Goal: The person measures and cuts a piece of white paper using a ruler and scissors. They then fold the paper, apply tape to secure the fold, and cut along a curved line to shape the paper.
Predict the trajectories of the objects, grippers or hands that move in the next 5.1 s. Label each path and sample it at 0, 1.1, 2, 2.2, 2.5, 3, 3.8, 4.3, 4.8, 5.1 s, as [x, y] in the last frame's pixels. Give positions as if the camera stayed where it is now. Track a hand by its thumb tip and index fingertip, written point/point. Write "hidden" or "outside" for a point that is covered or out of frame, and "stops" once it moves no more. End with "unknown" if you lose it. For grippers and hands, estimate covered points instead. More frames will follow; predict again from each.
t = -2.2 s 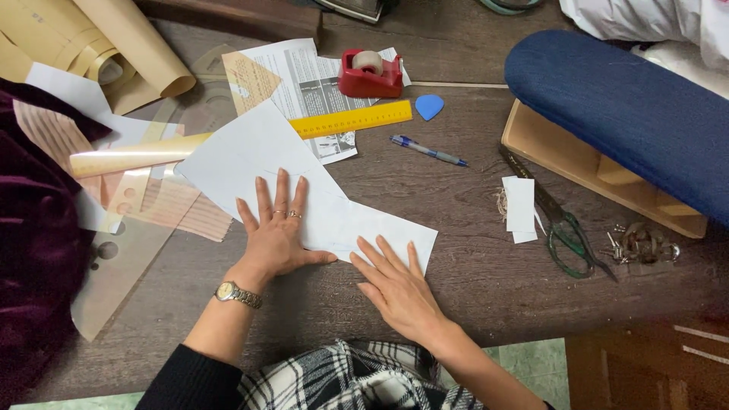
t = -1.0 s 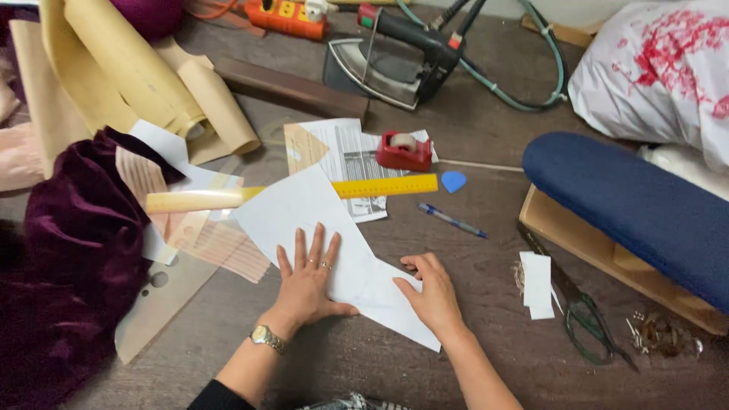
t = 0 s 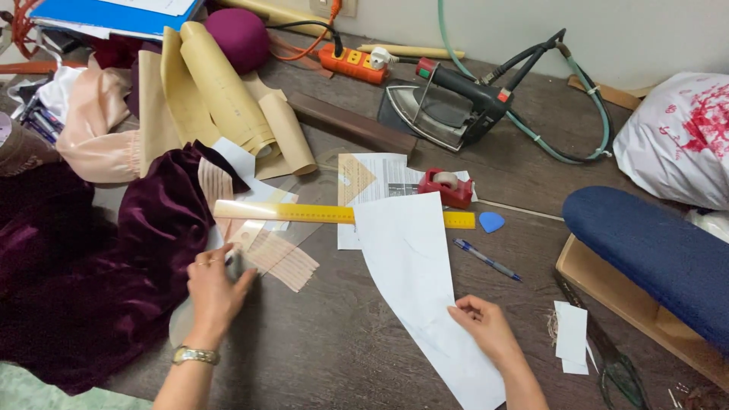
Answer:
white paper pattern piece: [419, 290] [404, 287] [402, 280] [403, 282] [403, 281] [410, 296] [430, 344] [429, 332] [415, 332] [414, 333]
red tape dispenser: [445, 189] [448, 186] [511, 167] [512, 168] [515, 177] stops
left hand: [253, 271]/[230, 245] [356, 246]/[352, 224] [358, 240]/[359, 220] [359, 242]/[358, 220] [360, 242]/[358, 221] [363, 243]/[350, 219] [384, 302]/[373, 275] [366, 290]/[379, 277] [340, 268]/[355, 271] [365, 305]/[377, 290]
right hand: [449, 309]/[454, 316] [450, 206]/[464, 172] [501, 182]/[529, 163] [503, 182]/[532, 164] [494, 173]/[516, 151] [449, 304]/[452, 294] [444, 336]/[447, 315] [469, 346]/[470, 332] [466, 343]/[466, 334] [461, 343]/[460, 332]

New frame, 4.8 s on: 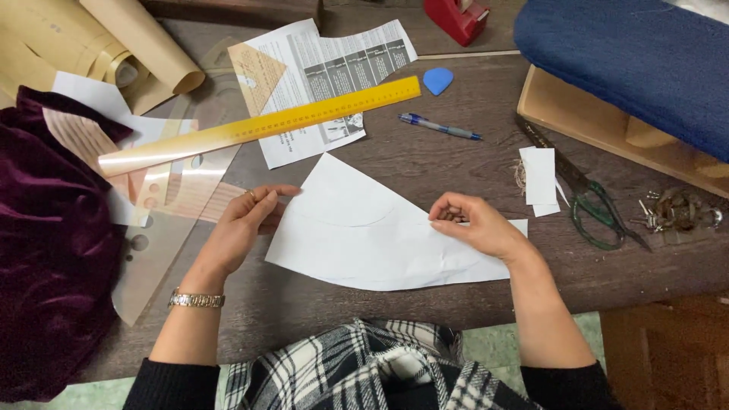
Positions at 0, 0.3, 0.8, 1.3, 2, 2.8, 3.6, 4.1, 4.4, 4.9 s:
white paper pattern piece: [376, 235] [373, 237] [379, 238] [391, 253] [356, 272] [362, 250] [356, 191] [361, 182] [362, 179] [361, 176]
left hand: [271, 195]/[293, 192] [310, 227]/[320, 205] [306, 223]/[309, 192] [394, 292]/[390, 197] [379, 241]/[374, 232] [298, 223]/[284, 199] [293, 257]/[333, 225] [299, 214]/[305, 209] [310, 177]/[289, 183] [307, 194]/[279, 182]
right hand: [432, 228]/[431, 219] [425, 230]/[423, 219] [431, 229]/[419, 210] [410, 233]/[394, 213] [390, 245]/[369, 210] [421, 224]/[402, 198] [379, 226]/[363, 212] [389, 215]/[388, 201] [387, 204]/[392, 200] [387, 196]/[392, 195]

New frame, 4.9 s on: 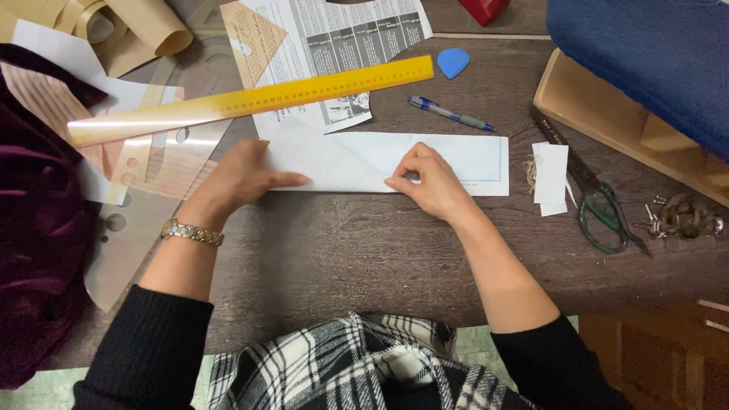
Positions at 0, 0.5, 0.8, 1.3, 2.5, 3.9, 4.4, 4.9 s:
white paper pattern piece: [364, 162] [366, 162] [365, 162] [338, 201] [366, 283] [374, 307] stops
left hand: [306, 178]/[275, 164] [302, 159]/[278, 149] [298, 157]/[272, 125] [259, 174]/[247, 155] [390, 257]/[386, 232] [389, 290]/[386, 263] [389, 291]/[387, 272] [388, 290]/[387, 274]
right hand: [391, 186]/[396, 184] [394, 185]/[401, 183] [395, 183]/[399, 181] [417, 193]/[406, 168] [402, 244]/[392, 229] [403, 265]/[394, 262] [402, 271]/[397, 268] [404, 272]/[399, 269]

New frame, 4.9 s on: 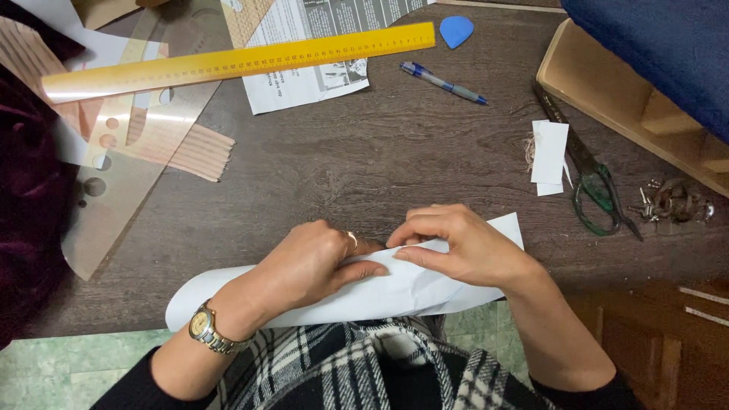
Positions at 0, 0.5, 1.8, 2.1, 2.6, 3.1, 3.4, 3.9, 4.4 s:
white paper pattern piece: [364, 292] [360, 287] [364, 291] [364, 291] [369, 260] [342, 106] [365, 146] [351, 116] [366, 116]
left hand: [379, 271]/[379, 255] [370, 263]/[367, 243] [368, 264]/[371, 261] [367, 263]/[369, 261] [354, 288]/[339, 225] [331, 155]/[282, 69] [320, 177]/[327, 157] [352, 160]/[352, 147] [337, 144]/[347, 140]
right hand: [397, 252]/[392, 249] [393, 255]/[381, 240] [390, 256]/[383, 260] [390, 252]/[384, 258] [409, 231]/[397, 223] [422, 135]/[410, 126] [405, 154]/[390, 148] [383, 149]/[384, 149] [379, 152]/[378, 147]

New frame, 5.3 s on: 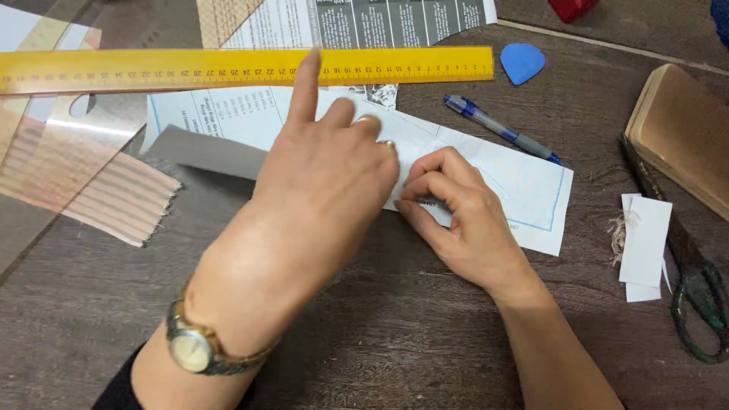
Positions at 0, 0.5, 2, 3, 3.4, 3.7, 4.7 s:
white paper pattern piece: [401, 148] [396, 151] [384, 153] [385, 150] [386, 149] [385, 151] [358, 155]
left hand: [362, 187]/[369, 175] [352, 170]/[358, 179] [367, 192]/[369, 167] [369, 186]/[367, 167] [367, 185]/[370, 165] [366, 192]/[372, 164] [342, 205]/[333, 157]
right hand: [401, 201]/[408, 203] [403, 201]/[405, 205] [397, 212]/[405, 207] [395, 201]/[405, 206] [394, 200]/[404, 205] [392, 203]/[406, 211] [392, 210]/[406, 217]

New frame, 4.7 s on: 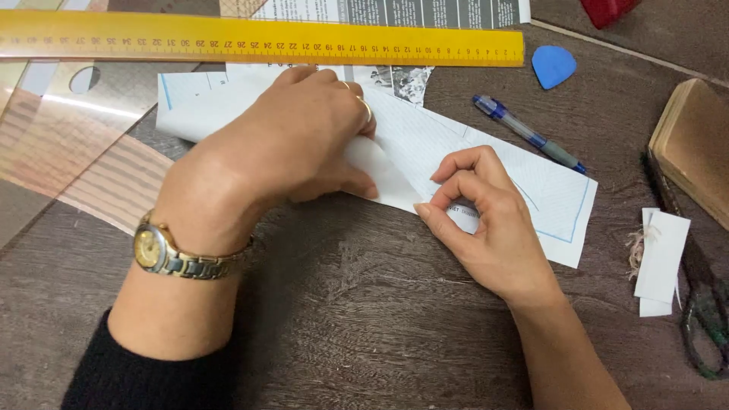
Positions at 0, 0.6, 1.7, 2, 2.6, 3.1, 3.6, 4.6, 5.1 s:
white paper pattern piece: [387, 148] [392, 152] [382, 131] [380, 137] [379, 135] [376, 136] stops
left hand: [365, 199]/[358, 149] [370, 183]/[366, 142] [396, 190]/[382, 202] [376, 239]/[383, 188] [400, 261]/[404, 194] [397, 269]/[416, 203] [393, 270]/[415, 205] [413, 273]/[448, 212] [412, 271]/[432, 208]
right hand: [420, 207]/[435, 216] [420, 208]/[434, 216] [425, 205]/[441, 214] [425, 205]/[444, 213] [429, 201]/[446, 214] [429, 203]/[446, 214] [446, 192]/[439, 207] [447, 186]/[439, 205] [449, 187]/[447, 202]

